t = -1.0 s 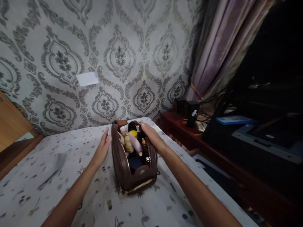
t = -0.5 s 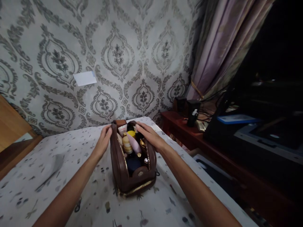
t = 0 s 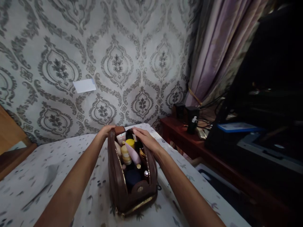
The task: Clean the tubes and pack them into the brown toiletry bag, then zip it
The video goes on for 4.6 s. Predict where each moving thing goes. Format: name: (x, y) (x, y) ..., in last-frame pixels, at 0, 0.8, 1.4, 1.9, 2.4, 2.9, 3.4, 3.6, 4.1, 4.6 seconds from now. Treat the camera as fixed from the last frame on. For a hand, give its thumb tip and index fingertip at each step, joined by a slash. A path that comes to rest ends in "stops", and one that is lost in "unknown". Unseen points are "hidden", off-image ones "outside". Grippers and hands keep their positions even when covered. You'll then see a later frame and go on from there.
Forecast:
right hand: (131, 129)/(128, 130) (132, 129)/(128, 129) (131, 132)/(130, 120) (130, 142)/(125, 133) (134, 147)/(130, 138) (137, 151)/(132, 140) (140, 156)/(135, 139) (141, 154)/(139, 143) (149, 186)/(144, 186) (147, 188)/(142, 184)

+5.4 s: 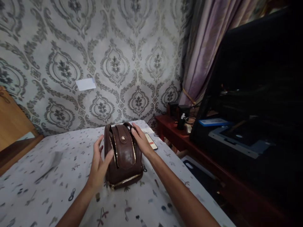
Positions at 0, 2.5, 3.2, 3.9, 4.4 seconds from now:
right hand: (131, 129)/(129, 123) (98, 196)/(91, 187) (102, 194)/(95, 176) (124, 168)/(117, 157) (132, 150)/(132, 138)

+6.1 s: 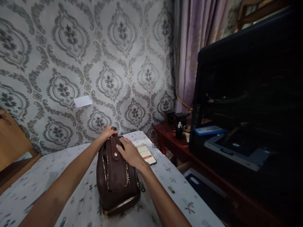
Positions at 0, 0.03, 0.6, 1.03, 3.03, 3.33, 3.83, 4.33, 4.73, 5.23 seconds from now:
right hand: (116, 145)/(117, 139) (116, 145)/(117, 139) (117, 145)/(117, 139) (117, 145)/(116, 140) (101, 164)/(102, 153) (100, 164)/(101, 151) unknown

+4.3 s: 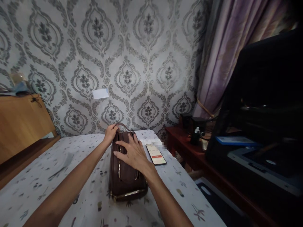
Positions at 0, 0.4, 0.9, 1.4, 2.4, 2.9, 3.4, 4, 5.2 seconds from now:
brown leather toiletry bag: (128, 166) (128, 166) (128, 166) (128, 165) (128, 165) (128, 164) (127, 165) (125, 165) (121, 164)
left hand: (118, 126)/(119, 129) (131, 129)/(129, 129) (132, 130)/(128, 130) (134, 131)/(129, 131) (119, 131)/(115, 134) (119, 131)/(116, 135) (118, 137)/(119, 135) (120, 141)/(121, 135) (117, 146)/(120, 147)
right hand: (114, 154)/(116, 142) (114, 153)/(116, 142) (114, 154)/(116, 140) (114, 153)/(117, 140) (114, 152)/(116, 142) (115, 152)/(117, 140) (119, 152)/(119, 145) (122, 150)/(121, 144) (122, 158)/(118, 147)

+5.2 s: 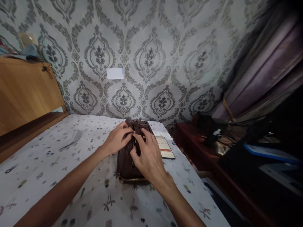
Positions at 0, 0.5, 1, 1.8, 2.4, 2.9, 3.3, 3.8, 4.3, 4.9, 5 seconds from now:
pale pink tube: hidden (133, 140) (133, 140) (133, 140) (131, 147) (130, 144) hidden hidden hidden hidden hidden
left hand: (132, 133)/(134, 135) (133, 134)/(131, 135) (131, 138)/(131, 137) (128, 141)/(128, 138) (128, 142)/(128, 140) (127, 142)/(128, 140) (127, 144)/(128, 143) (128, 138)/(130, 127) (127, 138)/(129, 128) (129, 138)/(131, 128) (131, 139)/(132, 128)
right hand: (137, 146)/(134, 135) (137, 145)/(135, 135) (136, 144)/(131, 134) (134, 147)/(131, 139) (133, 154)/(130, 140) (133, 147)/(131, 140) (133, 143)/(131, 139) (136, 146)/(134, 135) (139, 144)/(139, 134) (134, 150)/(139, 135) (135, 153)/(138, 135)

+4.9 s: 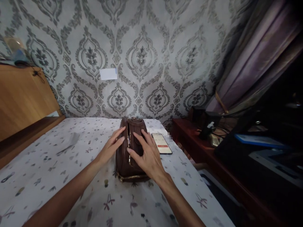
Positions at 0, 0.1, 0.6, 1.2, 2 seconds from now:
left hand: (124, 137)/(126, 127) (126, 138)/(127, 127) (127, 147)/(127, 141) (130, 145)/(131, 139) (126, 146)/(128, 140)
right hand: (130, 148)/(134, 133) (131, 151)/(133, 133) (135, 154)/(134, 131) stops

